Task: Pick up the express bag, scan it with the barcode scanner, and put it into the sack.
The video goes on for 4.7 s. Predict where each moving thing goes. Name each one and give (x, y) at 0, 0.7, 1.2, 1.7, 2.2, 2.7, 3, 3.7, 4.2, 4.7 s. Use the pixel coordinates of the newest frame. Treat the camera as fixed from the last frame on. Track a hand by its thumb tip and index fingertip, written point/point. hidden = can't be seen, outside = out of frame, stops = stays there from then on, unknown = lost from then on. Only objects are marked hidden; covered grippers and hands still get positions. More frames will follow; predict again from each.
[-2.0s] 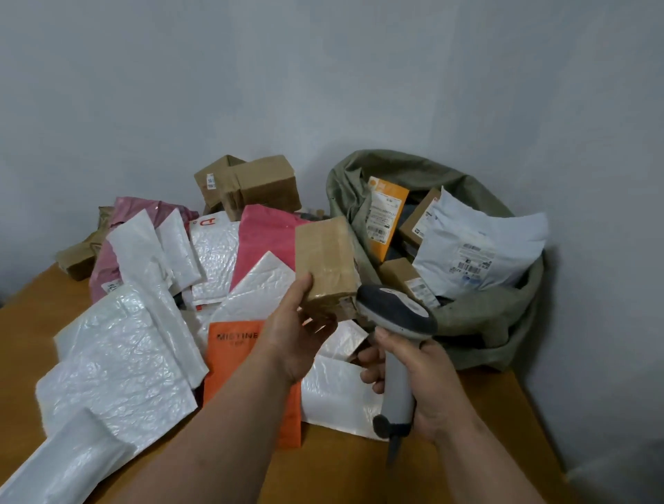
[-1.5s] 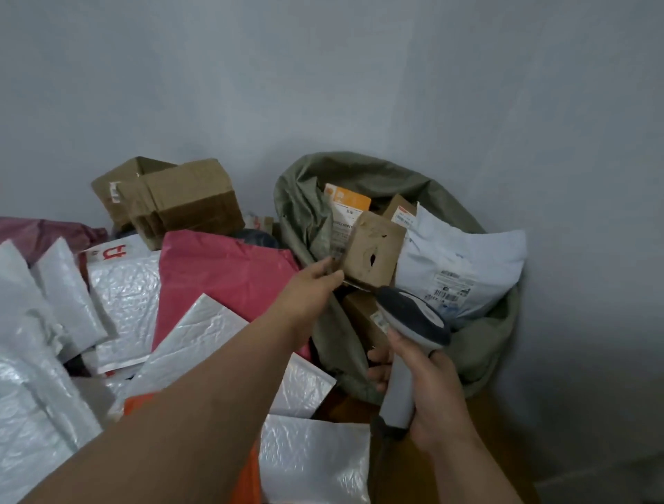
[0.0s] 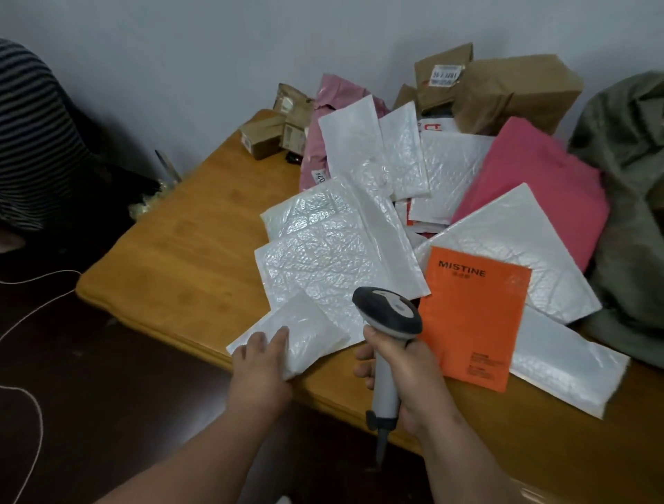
gray handheld barcode scanner: (387, 348) (509, 334) outside outside outside outside outside outside (548, 367) (597, 366)
small white bubble mailer: (290, 335) (372, 241) (459, 254) (497, 258) (559, 205) outside outside outside stops
orange MISTINE mailer: (472, 317) (472, 317) (472, 317) (472, 317) (472, 317) (472, 317) (472, 317) (472, 317) (451, 349) (481, 333)
left hand: (286, 376)/(281, 323) (377, 271)/(376, 254) (477, 293)/(472, 273) (522, 298)/(515, 279) (585, 248)/(577, 219) outside outside (599, 194)/(587, 180) (449, 350)/(428, 327) (544, 338)/(505, 335)
right hand: (361, 329)/(361, 330) (474, 312)/(460, 320) (651, 348)/(600, 350) outside/(662, 345) outside outside outside (660, 245)/(647, 255) (521, 343)/(528, 347) (575, 347)/(541, 341)

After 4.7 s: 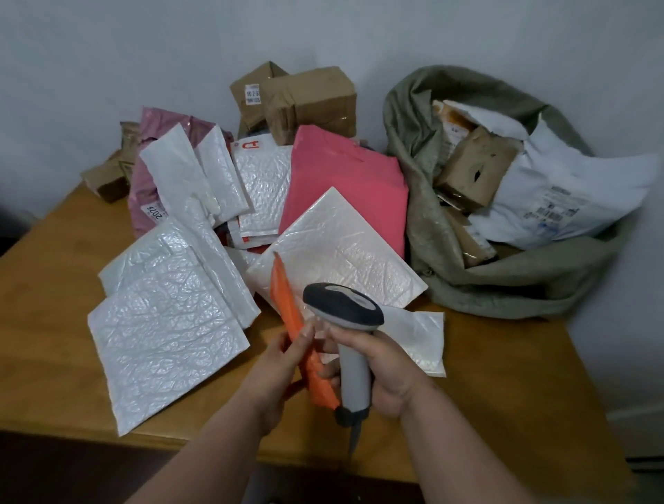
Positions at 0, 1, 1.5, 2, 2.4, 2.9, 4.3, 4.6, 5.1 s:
gray handheld barcode scanner: (350, 341) (367, 338) (356, 335) (383, 307) (486, 236) (542, 173) (437, 318) (454, 341) (466, 322)
orange MISTINE mailer: (299, 330) (291, 279) (291, 275) (320, 247) (406, 180) (525, 49) (493, 114) stops
narrow white bubble mailer: (410, 338) (410, 338) (410, 338) (410, 338) (410, 338) hidden (379, 363) (380, 337) (419, 273)
left hand: (316, 325)/(317, 328) (266, 280)/(270, 271) (256, 273)/(261, 267) (289, 237)/(294, 230) (396, 166)/(398, 162) (490, 74)/(505, 50) (361, 363)/(358, 316) (356, 343)/(362, 334) (413, 353)/(429, 326)
right hand: (319, 330)/(311, 329) (331, 325)/(332, 349) (325, 320)/(319, 339) (352, 289)/(349, 306) (463, 215)/(456, 228) (519, 162)/(517, 165) (412, 303)/(412, 310) (430, 324)/(430, 334) (423, 312)/(439, 289)

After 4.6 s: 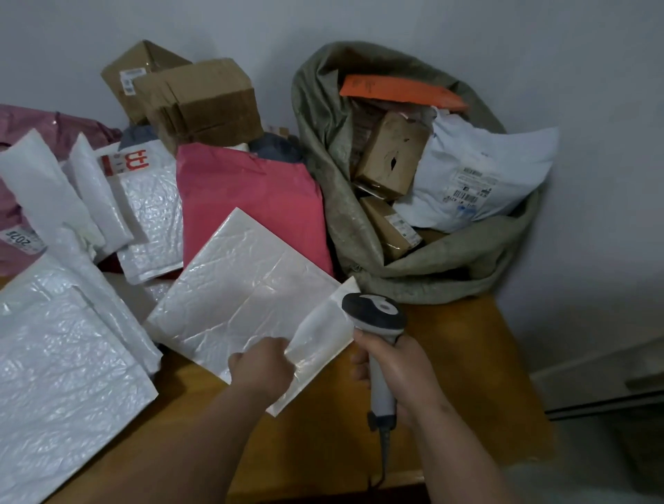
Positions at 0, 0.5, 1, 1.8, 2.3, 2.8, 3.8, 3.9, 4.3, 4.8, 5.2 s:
gray handheld barcode scanner: (378, 346) (378, 332) (398, 320) (302, 384) (300, 384) (310, 356) (509, 229) (527, 224) (520, 227) (443, 226) (315, 309)
narrow white bubble mailer: (314, 343) (328, 273) (328, 286) (216, 254) (212, 251) (233, 241) (448, 190) (461, 211) (452, 234) (480, 236) (480, 236)
left hand: (286, 357)/(293, 344) (332, 369)/(346, 338) (301, 328)/(317, 318) (172, 292)/(185, 281) (172, 287)/(181, 278) (200, 270)/(208, 261) (415, 180)/(436, 162) (432, 190)/(451, 182) (420, 229)/(428, 231) (315, 207)/(313, 193) (199, 337)/(181, 325)
right hand: (351, 332)/(353, 341) (326, 333)/(351, 296) (348, 336)/(340, 301) (269, 406)/(262, 390) (267, 410)/(265, 397) (279, 380)/(279, 365) (480, 228)/(486, 217) (496, 223)/(495, 217) (493, 227)/(492, 220) (414, 227)/(416, 225) (283, 308)/(296, 299)

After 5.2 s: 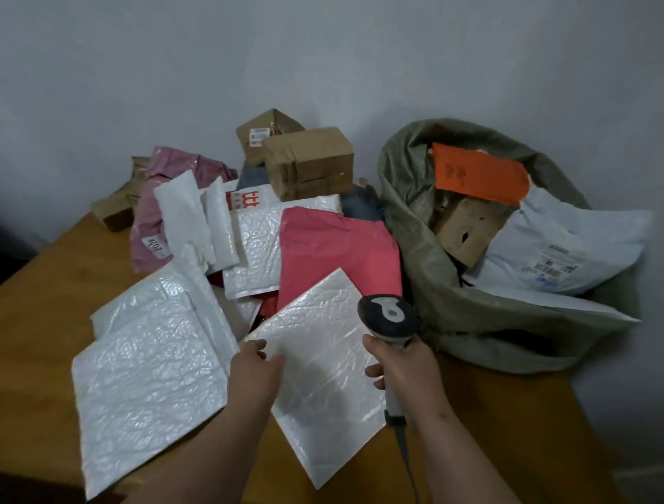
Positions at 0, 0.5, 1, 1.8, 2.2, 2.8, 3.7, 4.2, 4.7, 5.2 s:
gray handheld barcode scanner: (390, 343) (379, 379) (409, 401) (491, 396) (435, 395) (432, 392) (411, 388) (428, 374) (482, 358) (583, 311)
large square white bubble mailer: (324, 374) (331, 366) (329, 373) (350, 317) (318, 329) (311, 297) (319, 271) (327, 270) (343, 248) (516, 180)
left hand: (280, 349)/(264, 337) (294, 445)/(323, 412) (333, 456)/(340, 413) (287, 298)/(293, 294) (207, 302)/(214, 294) (232, 321)/(233, 304) (269, 287)/(268, 279) (285, 285)/(283, 276) (312, 265)/(311, 254) (460, 188)/(470, 173)
right hand: (363, 336)/(373, 330) (356, 367)/(366, 365) (384, 389)/(390, 388) (462, 378)/(458, 358) (400, 376)/(402, 372) (395, 379)/(405, 377) (371, 389)/(382, 393) (391, 376)/(399, 372) (445, 352)/(452, 345) (545, 300)/(561, 290)

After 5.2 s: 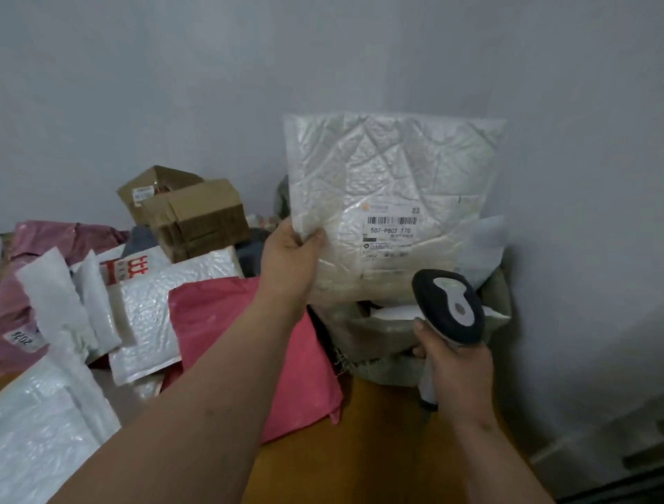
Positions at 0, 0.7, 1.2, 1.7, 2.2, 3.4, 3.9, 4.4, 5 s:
gray handheld barcode scanner: (444, 327) (474, 294) (455, 279) (332, 324) (121, 453) outside outside (117, 472) (76, 487)
large square white bubble mailer: (389, 208) (437, 253) (432, 242) stops
white bubble mailer with yellow-marked label: (41, 447) (41, 447) (41, 447) (41, 447) (43, 500) outside outside (92, 404) (67, 410)
left hand: (320, 232)/(322, 218) (381, 276)/(381, 265) (348, 259)/(328, 249) (216, 338)/(202, 326) outside/(8, 502) outside outside (27, 428)/(30, 417) (3, 389)/(14, 379)
right hand: (414, 323)/(425, 311) (445, 292)/(452, 288) (431, 275)/(436, 266) (304, 331)/(310, 338) (80, 473)/(94, 466) outside outside (81, 464)/(69, 450) outside

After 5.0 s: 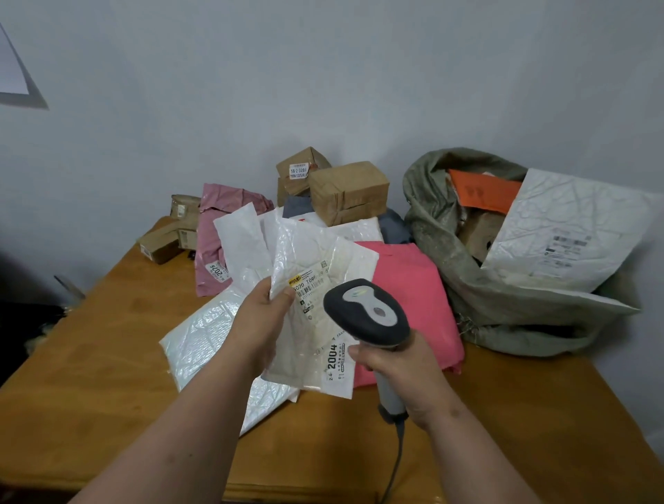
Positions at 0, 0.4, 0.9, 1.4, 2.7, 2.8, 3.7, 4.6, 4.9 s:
gray handheld barcode scanner: (375, 339) (358, 337) (380, 329) (459, 312) (625, 296) (623, 292) (449, 317) (422, 306) (429, 310)
white bubble mailer with yellow-marked label: (316, 307) (311, 305) (330, 301) (408, 249) (592, 260) (607, 252) (592, 253) stops
bright pink poly mailer: (413, 301) (413, 301) (413, 301) (413, 301) (413, 301) (413, 301) (413, 301) (388, 299) (393, 293)
left hand: (289, 282)/(295, 277) (285, 280)/(293, 276) (303, 276)/(311, 271) (377, 245)/(385, 239) (568, 265)/(554, 245) (587, 257)/(562, 219) (362, 298)/(337, 288) (374, 282)/(361, 289) (394, 274)/(386, 276)
right hand: (346, 353)/(349, 346) (330, 354)/(328, 335) (354, 341)/(356, 333) (434, 316)/(449, 321) (595, 294)/(607, 284) (595, 289)/(609, 276) (425, 319)/(436, 327) (401, 304)/(403, 304) (397, 297)/(409, 289)

